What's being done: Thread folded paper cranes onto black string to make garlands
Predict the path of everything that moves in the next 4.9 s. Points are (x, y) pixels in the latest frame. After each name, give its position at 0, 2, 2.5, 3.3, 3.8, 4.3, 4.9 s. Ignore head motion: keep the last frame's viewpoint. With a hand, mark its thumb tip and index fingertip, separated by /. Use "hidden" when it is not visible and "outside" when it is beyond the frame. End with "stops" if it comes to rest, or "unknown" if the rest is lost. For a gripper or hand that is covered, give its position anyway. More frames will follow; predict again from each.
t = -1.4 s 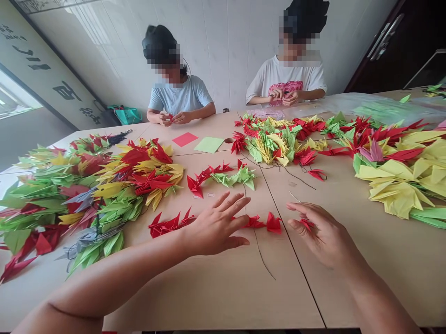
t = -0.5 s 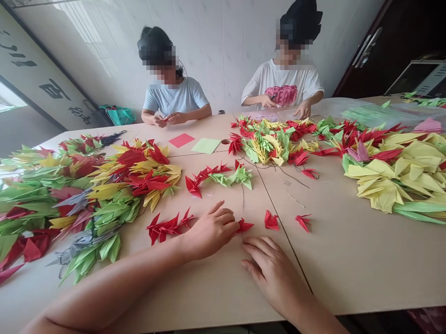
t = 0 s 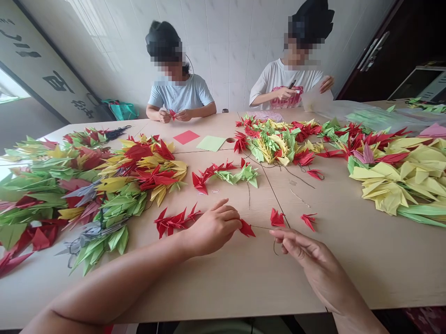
red paper crane garland on black string: (199, 221) (217, 223) (215, 242) (221, 225) (211, 223) (199, 224) (204, 229)
left hand: (235, 226)/(243, 231) (172, 233)/(182, 210) (168, 218)/(174, 209) (218, 232)/(226, 219) (267, 241)/(269, 245) (248, 214)/(249, 226) (230, 196)/(234, 201)

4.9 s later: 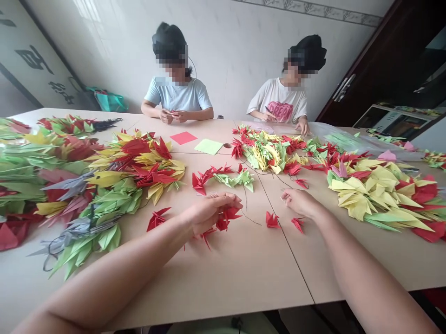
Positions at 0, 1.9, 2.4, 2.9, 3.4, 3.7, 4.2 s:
red paper crane garland on black string: (209, 227) (203, 228) (196, 228) (199, 225) (213, 216) (215, 221) (215, 225)
thin wire threading needle: (286, 197) hidden hidden (269, 240) (253, 195) (242, 198) (243, 202)
left hand: (235, 197)/(238, 202) (227, 190)/(231, 195) (230, 189)/(232, 197) (225, 184)/(227, 190) (236, 178)/(239, 186) (238, 182)/(241, 188) (240, 189)/(243, 197)

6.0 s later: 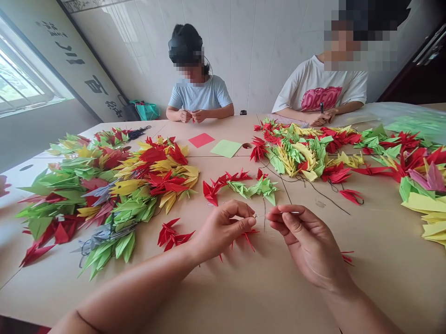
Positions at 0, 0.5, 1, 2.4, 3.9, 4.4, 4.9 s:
red paper crane garland on black string: (185, 238) (182, 240) (179, 238) (180, 237) (207, 252) (208, 257) (212, 258)
thin wire threading needle: (265, 218) (263, 223) (263, 225) (262, 226) (278, 212) stops
left hand: (256, 220)/(251, 224) (258, 221)/(254, 225) (258, 221)/(254, 228) (256, 220)/(250, 226) outside unknown
right hand: (286, 213)/(281, 210) (276, 217)/(272, 216) (271, 223)/(267, 221) (286, 221)/(283, 219) (283, 212)/(279, 202) (282, 217)/(278, 203) (278, 217)/(275, 205)

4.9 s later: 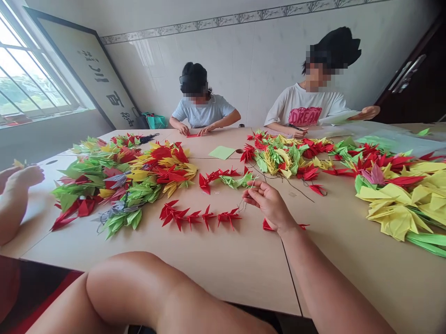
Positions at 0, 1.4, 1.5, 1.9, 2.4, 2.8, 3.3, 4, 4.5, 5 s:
red paper crane garland on black string: (199, 218) (200, 216) (199, 217) (210, 218) (205, 209) (215, 204) (216, 199) (215, 199) (182, 194) (183, 192)
red paper crane: (268, 225) (268, 229) (264, 229) (229, 185) (226, 180) (230, 182) (228, 182) (226, 183) (235, 192) (232, 187)
thin wire threading needle: (249, 187) (248, 192) (248, 192) (244, 192) (238, 189) (237, 190) (234, 191) (233, 192) hidden hidden
right hand: (247, 189)/(248, 185) (246, 190)/(246, 187) (246, 190)/(246, 187) (244, 189)/(244, 188) (237, 192)/(236, 195) (236, 192)/(236, 200) (233, 192)/(236, 204) (232, 193)/(236, 206) (232, 193)/(235, 204) (233, 194)/(235, 196)

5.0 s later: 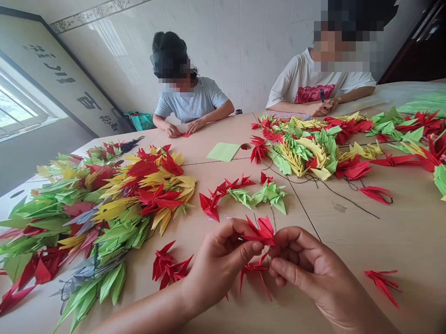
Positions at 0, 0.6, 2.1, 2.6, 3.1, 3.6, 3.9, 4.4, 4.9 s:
red paper crane garland on black string: (174, 269) (179, 267) (185, 265) (185, 265) (185, 265) (188, 265) (193, 265) (194, 265) (199, 264)
red paper crane: (262, 233) (262, 235) (273, 244) (276, 247) (289, 272) (292, 280) (280, 260) (288, 266) (284, 259)
thin wire threading needle: hidden (269, 250) (267, 227) (267, 222) (289, 248) (307, 229) (314, 214) (323, 207) (339, 207)
left hand: (264, 244)/(258, 244) (265, 243)/(261, 245) (271, 255)/(264, 253) (273, 259)/(269, 260) (282, 276)/(284, 283) (285, 280)/(285, 287) (274, 256)/(273, 266) (283, 277)/(275, 272) (275, 264)/(269, 266)
right hand: (270, 255)/(271, 249) (274, 263)/(278, 265) (276, 258)/(295, 264) (293, 242)/(286, 236) (288, 237)/(291, 259) (309, 214)/(309, 225) (315, 213)/(308, 212) (317, 215)/(308, 215) (332, 207)/(322, 207)

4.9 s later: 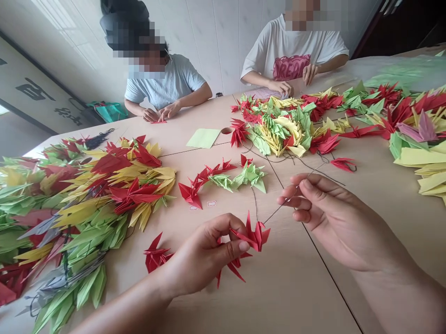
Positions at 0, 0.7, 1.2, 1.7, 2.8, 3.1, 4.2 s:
red paper crane garland on black string: (162, 258) (160, 258) (174, 268) (239, 287) (221, 282) (216, 272) (220, 271)
red paper crane: (256, 237) (250, 230) (269, 250) hidden hidden (257, 264) (257, 264)
red paper crane: (340, 235) (340, 235) (340, 235) (340, 235) (244, 198) (236, 192) (235, 194)
thin wire threading needle: (307, 179) (325, 175) (335, 177) (310, 192) (255, 225) stops
left hand: (251, 242)/(246, 245) (244, 234)/(240, 239) (255, 256)/(259, 253) (318, 222)/(326, 213) (240, 197)/(238, 191) (238, 193)/(237, 190) (236, 194)/(234, 194)
right hand: (301, 180)/(292, 182) (329, 166)/(327, 165) (345, 164)/(336, 163) (311, 266)/(284, 271) (262, 243)/(257, 256) (260, 241)/(258, 258) (261, 237)/(260, 259)

